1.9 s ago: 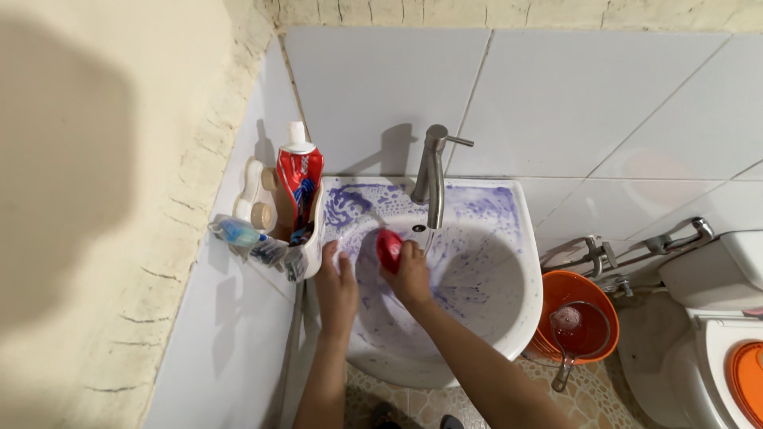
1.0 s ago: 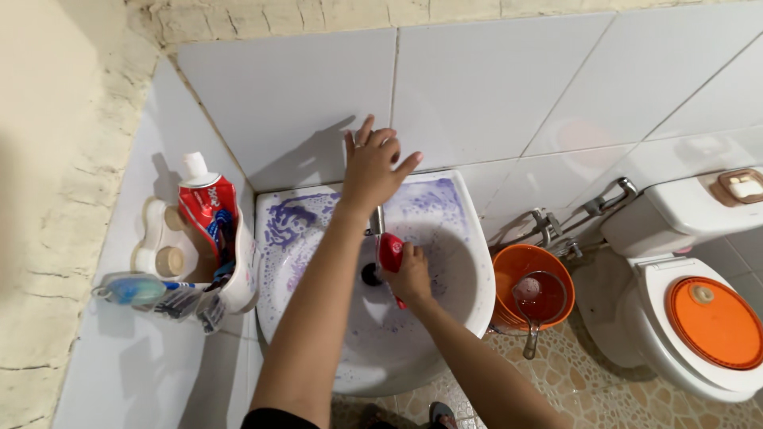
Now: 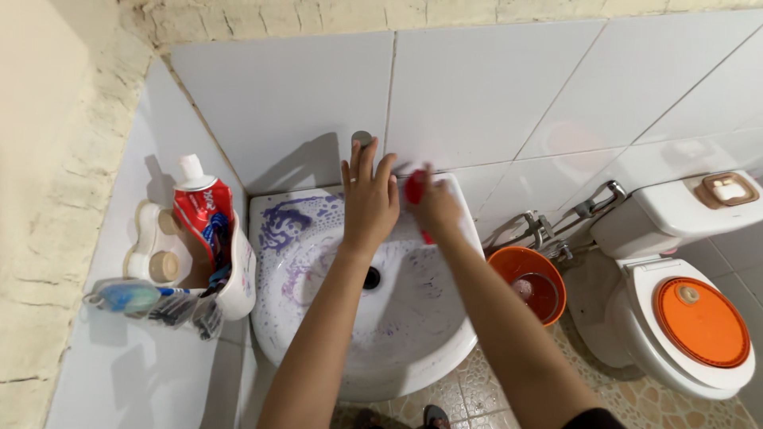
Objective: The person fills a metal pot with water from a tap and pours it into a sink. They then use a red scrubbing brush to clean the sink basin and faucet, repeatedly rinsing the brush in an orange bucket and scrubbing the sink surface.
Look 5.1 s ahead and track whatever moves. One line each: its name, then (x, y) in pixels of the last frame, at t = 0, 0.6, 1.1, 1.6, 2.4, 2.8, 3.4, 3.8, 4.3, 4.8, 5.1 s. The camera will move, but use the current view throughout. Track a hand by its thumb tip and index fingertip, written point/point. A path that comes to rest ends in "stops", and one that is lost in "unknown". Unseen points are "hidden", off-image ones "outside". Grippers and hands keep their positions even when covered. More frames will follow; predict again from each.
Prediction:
red scrubbing brush: (418, 198) (425, 186) (429, 185) (436, 188) (383, 180) (404, 189) (416, 190) (385, 208) (385, 204) (389, 194) (402, 185)
left hand: (392, 177)/(392, 157) (387, 175)/(382, 152) (387, 176)/(381, 154) (386, 175)/(379, 152) (384, 173)/(376, 154) (386, 175)/(378, 155) (380, 178)/(372, 155) (378, 179)/(370, 156) (377, 176)/(371, 154) (372, 177)/(367, 146) (369, 178)/(365, 150)
right hand: (405, 207)/(431, 160) (414, 199)/(431, 166) (419, 198)/(440, 165) (426, 204)/(444, 170) (383, 192)/(390, 174) (400, 208)/(414, 169) (410, 213)/(426, 170) (385, 232)/(389, 186) (385, 228)/(394, 182) (386, 214)/(399, 172) (396, 211)/(406, 165)

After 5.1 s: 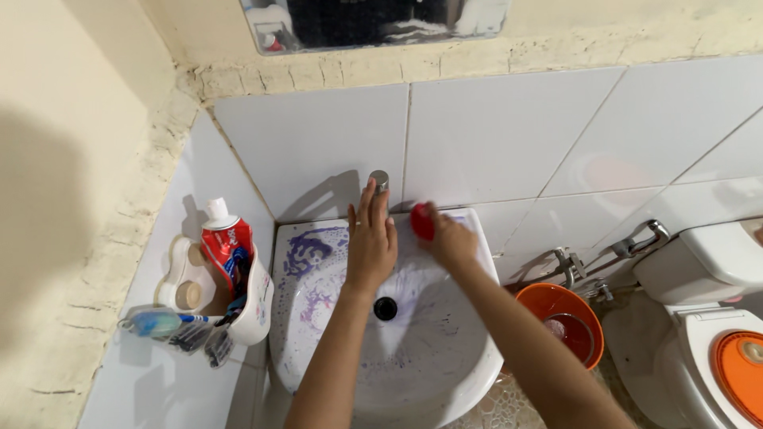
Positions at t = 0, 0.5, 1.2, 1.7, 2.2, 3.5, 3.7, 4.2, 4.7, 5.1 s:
red scrubbing brush: (423, 223) (470, 228) (472, 320) (468, 223) (446, 232) (378, 276) (365, 264) (305, 239) (310, 251) (310, 259)
left hand: (388, 218)/(385, 191) (385, 218)/(382, 188) (386, 219)/(382, 190) (388, 219)/(387, 191) (390, 220)/(386, 191) (376, 268)/(368, 259) (365, 262)/(355, 252) (304, 233)/(294, 222) (306, 248)/(294, 228) (315, 249)/(300, 233)
right hand: (417, 247)/(427, 203) (465, 250)/(474, 210) (476, 340)/(469, 296) (463, 244)/(472, 202) (439, 253)/(449, 210) (376, 197)/(386, 175) (396, 189)/(384, 162) (404, 247)/(391, 253) (398, 254)/(373, 255) (390, 242)/(359, 244)

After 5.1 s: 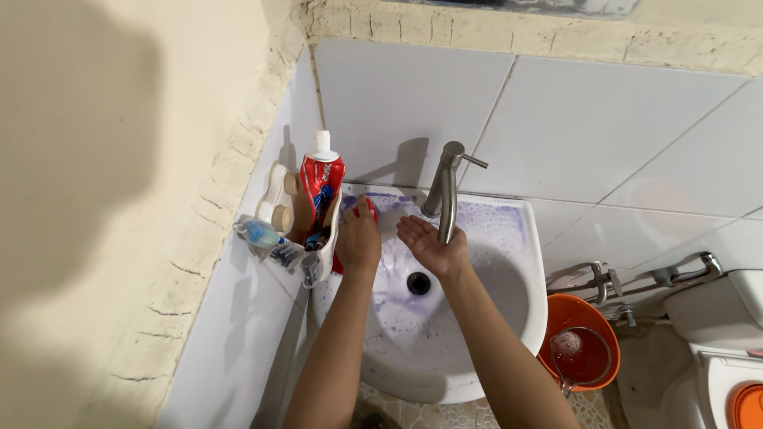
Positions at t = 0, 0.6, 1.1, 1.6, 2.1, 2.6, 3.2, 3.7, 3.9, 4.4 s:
red scrubbing brush: (364, 222) (352, 227) (374, 226) (357, 217) (363, 225) (346, 243) (342, 231) (354, 231) (352, 236) (368, 230)
left hand: (371, 213)/(359, 195) (374, 201)/(366, 185) (388, 206)/(382, 186) (368, 198)/(364, 180) (376, 203)/(371, 186) (364, 221)/(358, 204) (351, 212)/(345, 196) (362, 221)/(352, 197) (363, 227)/(354, 202) (384, 206)/(376, 190)
right hand: (442, 221)/(410, 217) (443, 229)/(415, 224) (437, 225)/(408, 222) (436, 222)/(406, 222) (439, 221)/(405, 223) (436, 228)/(407, 236) (480, 167)/(482, 159) (447, 242)/(432, 238) (437, 229)/(414, 220) (436, 221)/(406, 222)

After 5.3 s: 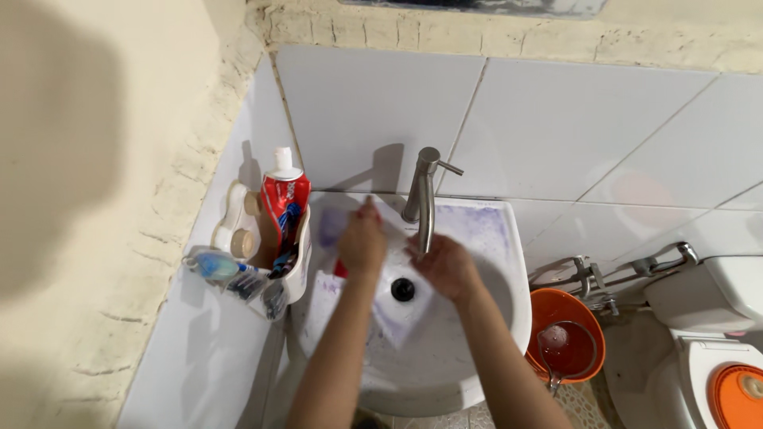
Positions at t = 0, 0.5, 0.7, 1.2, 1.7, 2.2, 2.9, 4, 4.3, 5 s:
red scrubbing brush: (355, 242) (319, 253) (325, 255) (387, 240) (337, 246) (309, 318) (397, 385) (435, 368) (459, 369) (483, 339)
left hand: (370, 217)/(367, 200) (330, 213)/(324, 215) (342, 232)/(332, 211) (380, 222)/(370, 198) (344, 261)/(335, 239) (307, 326)/(305, 324) (302, 326)/(306, 322) (413, 340)/(412, 339) (404, 338)/(404, 332) (407, 320)/(406, 320)
right hand: (439, 233)/(419, 234) (462, 183)/(465, 167) (456, 188)/(453, 175) (395, 289)/(402, 257) (342, 266)/(344, 227) (319, 343)/(318, 301) outside/(401, 360) (436, 409)/(452, 345) (459, 416)/(471, 340) (487, 378)/(498, 314)

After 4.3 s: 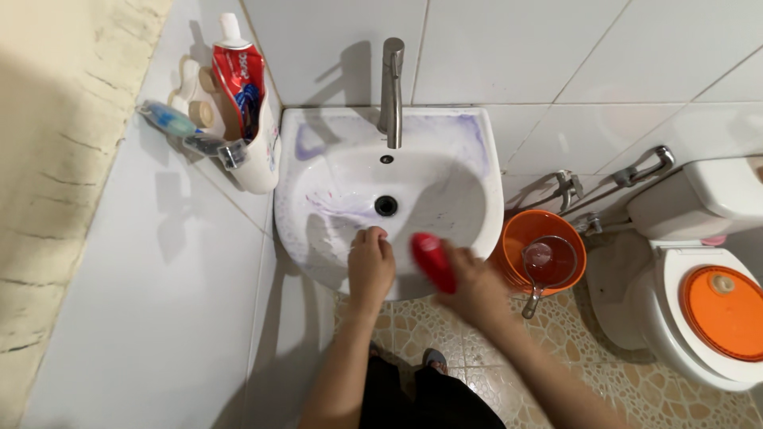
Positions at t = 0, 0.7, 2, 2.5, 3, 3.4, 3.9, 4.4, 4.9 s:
red scrubbing brush: (434, 262) (457, 236) (481, 146) (423, 125) (440, 129) (380, 137) (381, 128) (419, 143) (422, 135)
left hand: (382, 239)/(382, 235) (384, 223)/(384, 225) (403, 236)/(401, 233) (382, 233)/(380, 231) (364, 232)/(362, 228) (356, 240)/(354, 235) (349, 240)/(349, 235) (358, 236)/(355, 229) (359, 236)/(354, 226)
right hand: (436, 302)/(444, 235) (461, 270)/(470, 212) (482, 180)/(494, 126) (419, 154)/(437, 103) (432, 154)/(454, 106) (390, 170)/(389, 117) (387, 161)/(392, 107) (415, 171)/(430, 122) (412, 165)/(432, 119)

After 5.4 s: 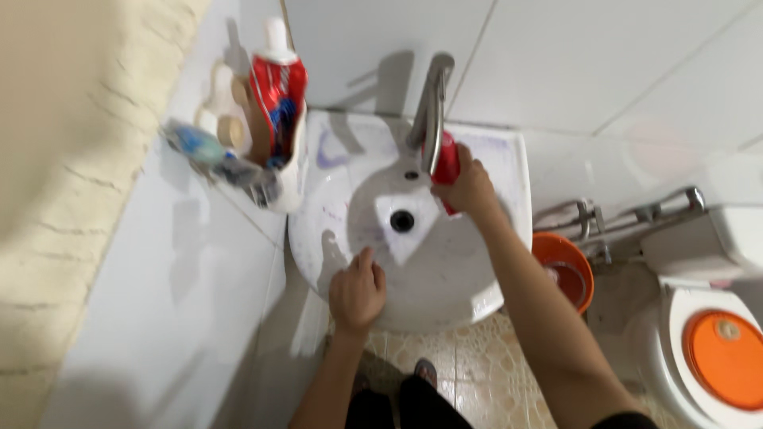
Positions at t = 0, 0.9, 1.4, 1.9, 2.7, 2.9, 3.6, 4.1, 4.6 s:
red scrubbing brush: (446, 167) (470, 119) (449, 61) (444, 105) (415, 155) (418, 122) (417, 164) (441, 145) (450, 149)
right hand: (434, 192)/(460, 143) (455, 122)/(486, 92) (448, 103)/(458, 17) (416, 121)/(407, 64) (395, 141)/(399, 117) (398, 130)/(397, 96) (409, 196)/(439, 160) (427, 159)/(458, 140) (440, 170)/(472, 139)

